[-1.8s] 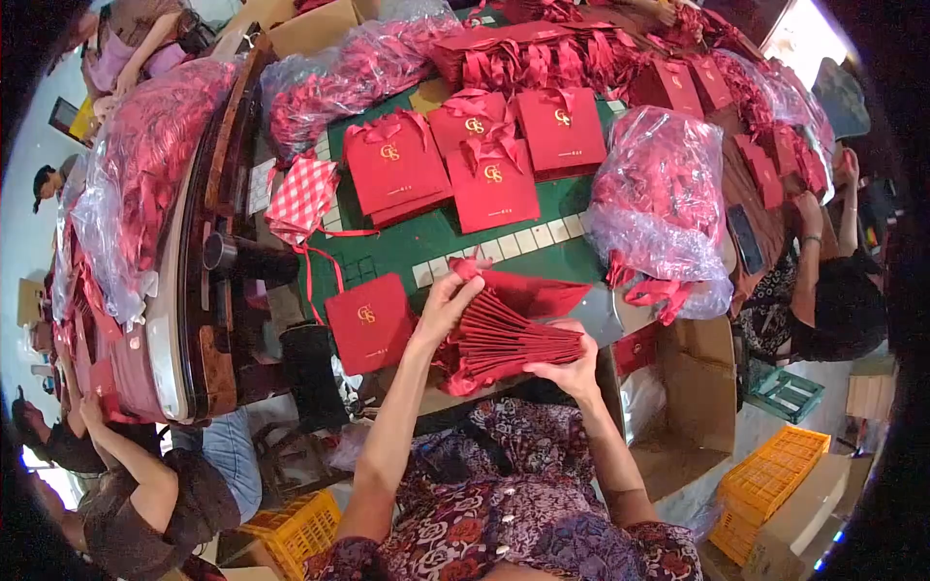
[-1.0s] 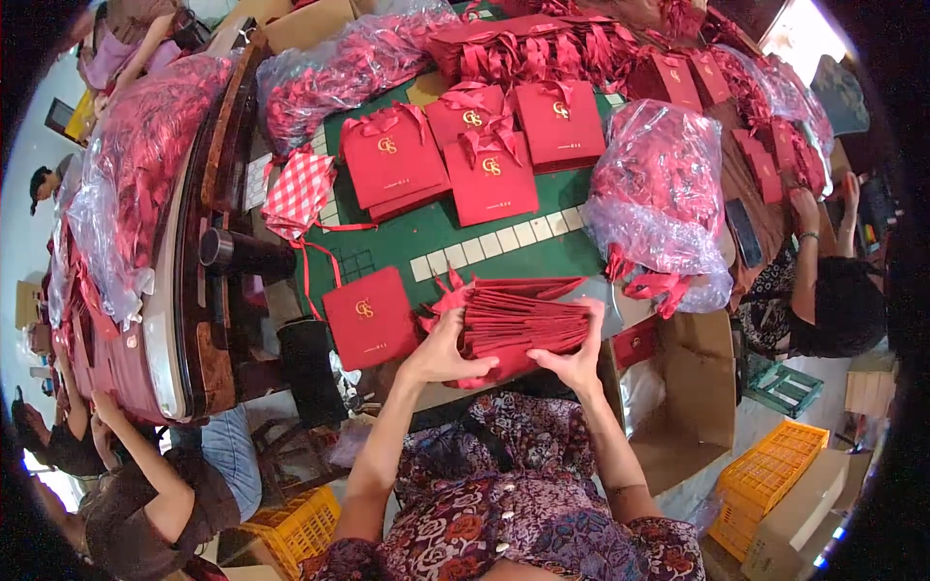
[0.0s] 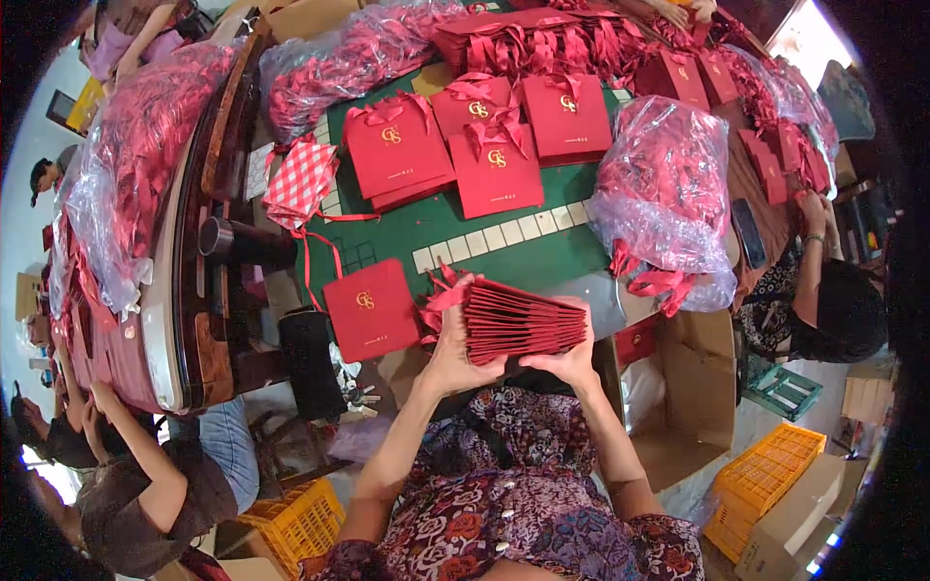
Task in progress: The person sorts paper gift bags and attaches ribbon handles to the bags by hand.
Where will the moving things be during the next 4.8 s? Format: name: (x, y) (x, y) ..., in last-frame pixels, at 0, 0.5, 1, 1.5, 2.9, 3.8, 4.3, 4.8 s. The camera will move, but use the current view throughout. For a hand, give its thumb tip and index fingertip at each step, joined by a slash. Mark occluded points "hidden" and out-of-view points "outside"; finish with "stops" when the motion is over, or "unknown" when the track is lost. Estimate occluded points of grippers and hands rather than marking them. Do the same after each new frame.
stack of red gift bags with ribbons: (520, 322) (525, 327) (525, 329) (512, 322) (510, 323) (516, 323) (519, 320) (523, 284)
left hand: (507, 361)/(470, 280) (510, 369)/(464, 295) (504, 378)/(468, 288) (496, 362)/(461, 286) (497, 364)/(457, 288) (498, 363)/(463, 287) (496, 346)/(475, 285) (488, 320)/(451, 271)
right hand: (518, 366)/(554, 301) (522, 372)/(557, 301) (529, 378)/(560, 294) (565, 350)/(592, 320) (563, 355)/(582, 330) (549, 371)/(581, 291) (539, 339)/(545, 307) (553, 320)/(568, 306)

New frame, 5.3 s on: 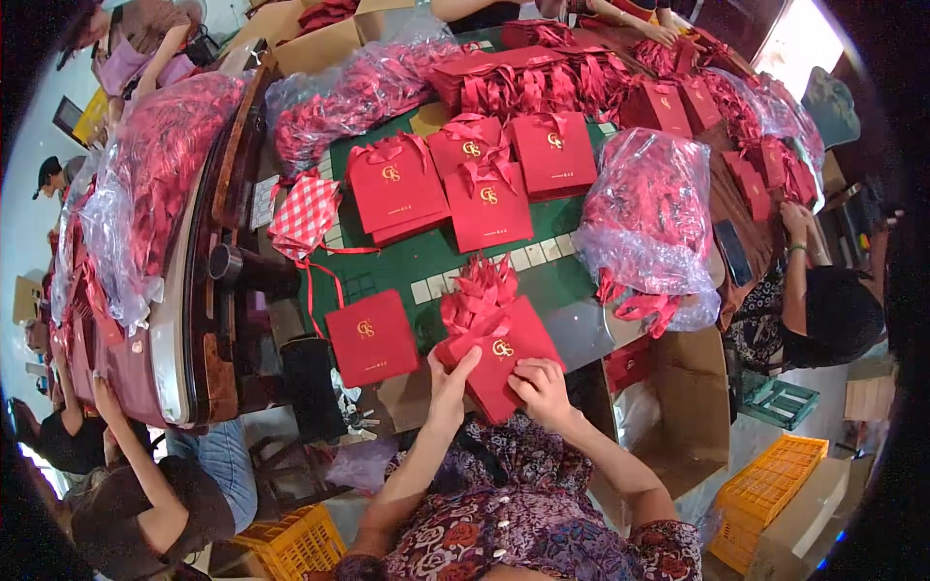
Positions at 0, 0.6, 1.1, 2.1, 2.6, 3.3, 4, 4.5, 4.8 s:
stack of red gift bags with ribbons: (496, 349) (497, 362) (484, 363) (408, 331) (311, 288) (285, 242) (317, 218) (318, 222) (312, 226)
left hand: (476, 351)/(451, 337) (483, 361)/(457, 339) (486, 351)/(450, 328) (423, 341)/(388, 304) (338, 337)/(322, 310) (303, 276)/(300, 269) (325, 252)/(321, 251) (322, 253)/(297, 264) (344, 279)/(300, 275)
right hand: (517, 392)/(512, 380) (534, 323)/(533, 311) (530, 321)/(535, 303) (477, 272)/(483, 257) (390, 232)/(398, 234) (371, 239)/(381, 218) (486, 335)/(487, 328) (529, 265)/(540, 251) (517, 235)/(533, 230)

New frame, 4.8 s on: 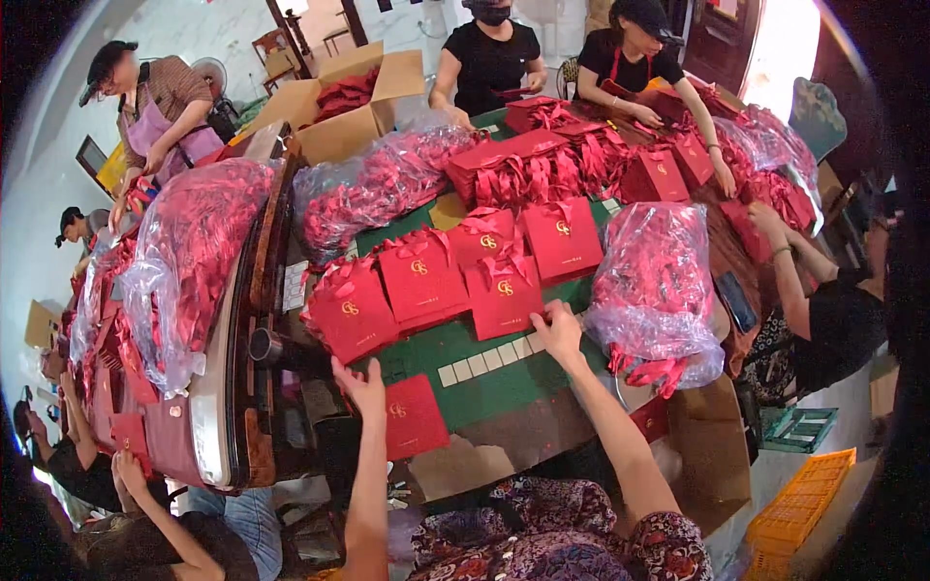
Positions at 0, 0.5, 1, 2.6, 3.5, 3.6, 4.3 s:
red gift bag with ribbon: (506, 296) (512, 265) (509, 252) (493, 263) stops
crumpled white tissue: hidden hidden hidden (381, 459) (445, 494) (449, 497) hidden
left hand: (374, 361)/(331, 356) (377, 372)/(337, 367) (376, 373)/(342, 371) (384, 463)/(376, 450) (428, 500)/(417, 499) (434, 504)/(422, 503) unknown
right hand: (533, 316)/(547, 309) (540, 280)/(548, 280) (554, 264)/(558, 265) (537, 451)/(532, 446) (456, 504)/(455, 480) (460, 503)/(460, 485) unknown

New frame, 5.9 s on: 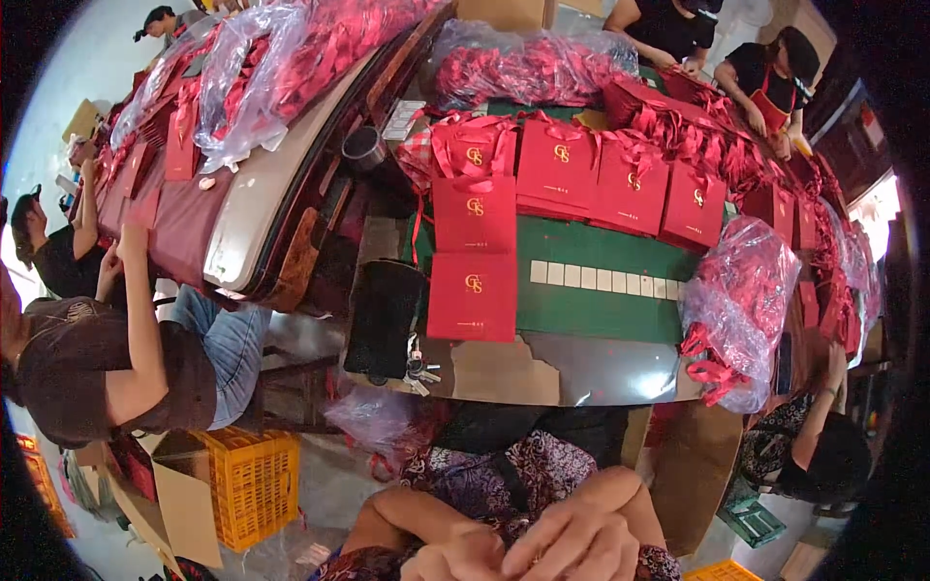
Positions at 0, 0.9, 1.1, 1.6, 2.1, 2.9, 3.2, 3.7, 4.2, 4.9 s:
red gift bag with ribbon: (631, 189) (631, 189) (631, 189) (631, 189) (631, 189) (631, 189) (631, 189) (631, 189) (633, 217) (636, 207)
red gift bag with ribbon: (475, 215) (475, 215) (475, 215) (479, 214) (479, 201) (480, 164) (480, 169) (485, 162) stops
crumpled white tissue: hidden (421, 341) (421, 327) (428, 312) stops
left hand: outside (485, 382)/(456, 346) (486, 385)/(465, 352) (489, 378)/(459, 340) (489, 377)/(459, 341) (492, 382)/(463, 345) (491, 384)/(464, 347) (492, 381)/(464, 344) (466, 360)/(444, 324) (449, 340)/(425, 308)
right hand: outside (429, 329)/(427, 320) (422, 321)/(423, 312) (523, 238)/(533, 230) (518, 220)/(525, 217) (495, 165)/(490, 141) (490, 169)/(493, 148) (504, 162)/(504, 147) (613, 264)/(626, 236) (621, 274)/(628, 253)

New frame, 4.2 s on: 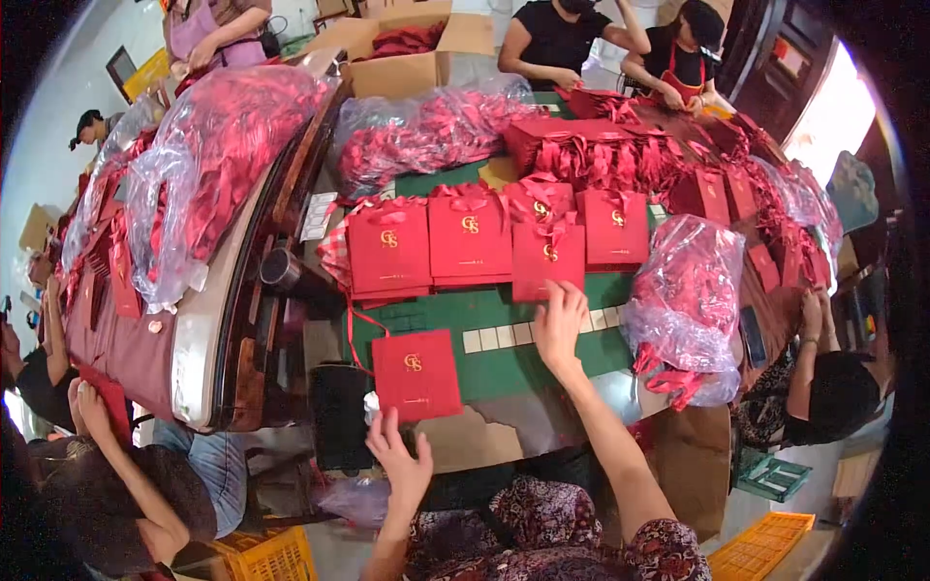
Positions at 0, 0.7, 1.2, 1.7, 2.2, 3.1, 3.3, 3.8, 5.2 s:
stack of flat red bags without handles: (417, 375) (417, 375) (417, 375) (417, 375) (430, 366) (478, 412) (483, 412) (476, 423) (476, 423)
red ribbon handle: hidden hidden hidden hidden hidden hidden (646, 360) (595, 399) (563, 447)
left hand: (424, 437)/(394, 411) (404, 422)/(373, 399) (406, 417)/(387, 390) (401, 380)/(375, 356) (416, 384)/(395, 354) (451, 427)/(439, 398) (459, 410)/(448, 380) (529, 433)/(533, 407) (476, 412)/(467, 398)
right hand: (543, 309)/(547, 280) (553, 317)/(554, 296) outside (489, 549)/(484, 544) (453, 393)/(474, 363) (633, 378)/(644, 372) (642, 370)/(647, 367) (581, 443)/(585, 439) (521, 447)/(526, 434)

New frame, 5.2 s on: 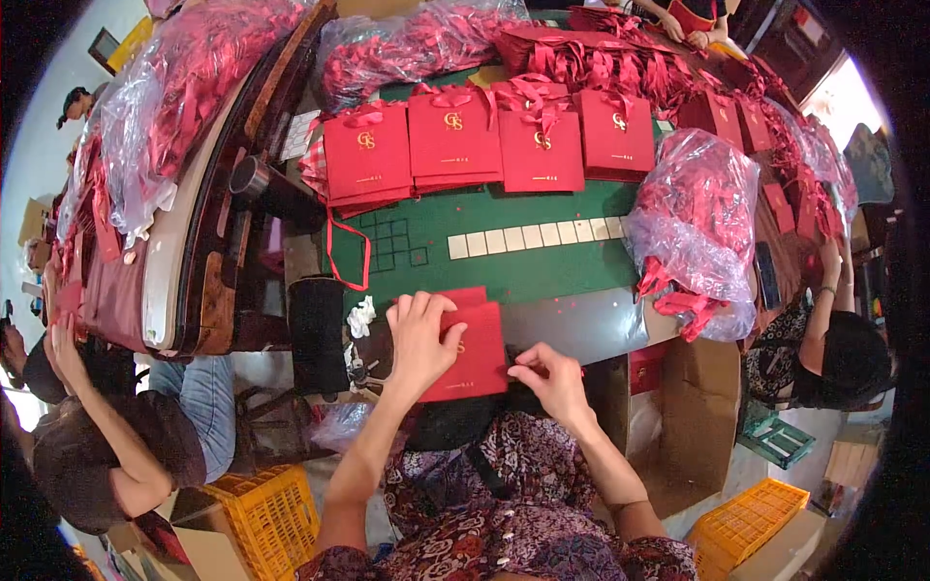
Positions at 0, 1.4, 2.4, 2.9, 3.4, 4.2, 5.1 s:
flat red gift bag: (462, 352) (515, 396) (522, 407) (523, 386) (524, 385) (519, 385) (500, 346)
red ribbon handle: (559, 372) (534, 356) (538, 365) (532, 364) (531, 360) (548, 376) (535, 332)
left hand: (461, 327)/(451, 310) (505, 367)/(513, 353) (512, 377)/(523, 366) (520, 379)/(527, 363) (529, 380)/(524, 362) (535, 380)/(537, 376) (515, 315)/(505, 307)
right hand: (513, 369)/(518, 355) (537, 367)/(540, 363) (545, 380)/(548, 374) (543, 378)/(547, 371) (541, 369)/(544, 362) (544, 368)/(541, 365) (566, 371)/(564, 364)

